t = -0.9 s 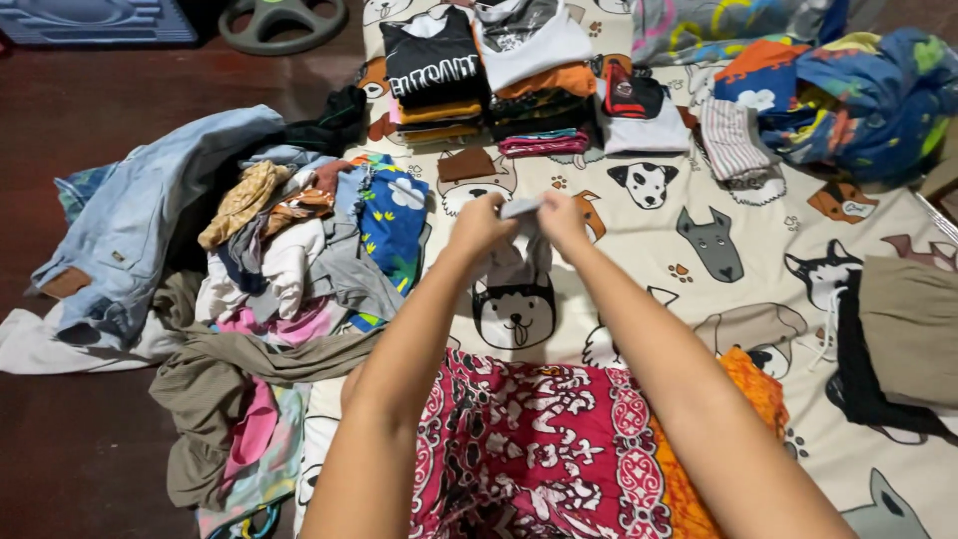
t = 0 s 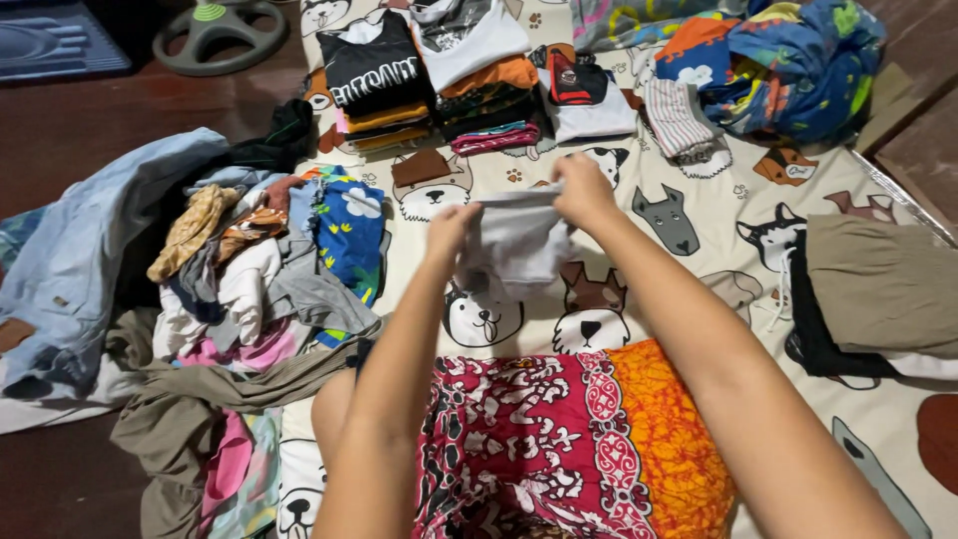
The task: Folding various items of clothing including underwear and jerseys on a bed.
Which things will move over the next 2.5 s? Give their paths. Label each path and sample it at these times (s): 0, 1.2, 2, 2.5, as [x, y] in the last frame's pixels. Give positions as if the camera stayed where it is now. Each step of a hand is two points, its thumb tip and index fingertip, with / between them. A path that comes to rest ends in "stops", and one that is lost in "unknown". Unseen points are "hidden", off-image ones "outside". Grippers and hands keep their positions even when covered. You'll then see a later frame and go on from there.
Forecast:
light gray underwear: [515, 244] [478, 235] [492, 239] [532, 227]
left hand: [477, 210]/[478, 220] [422, 246]/[413, 244] [434, 253]/[415, 253] [462, 259]/[470, 253]
right hand: [562, 199]/[553, 182] [544, 221]/[551, 214] [575, 172]/[575, 169] [580, 173]/[598, 137]

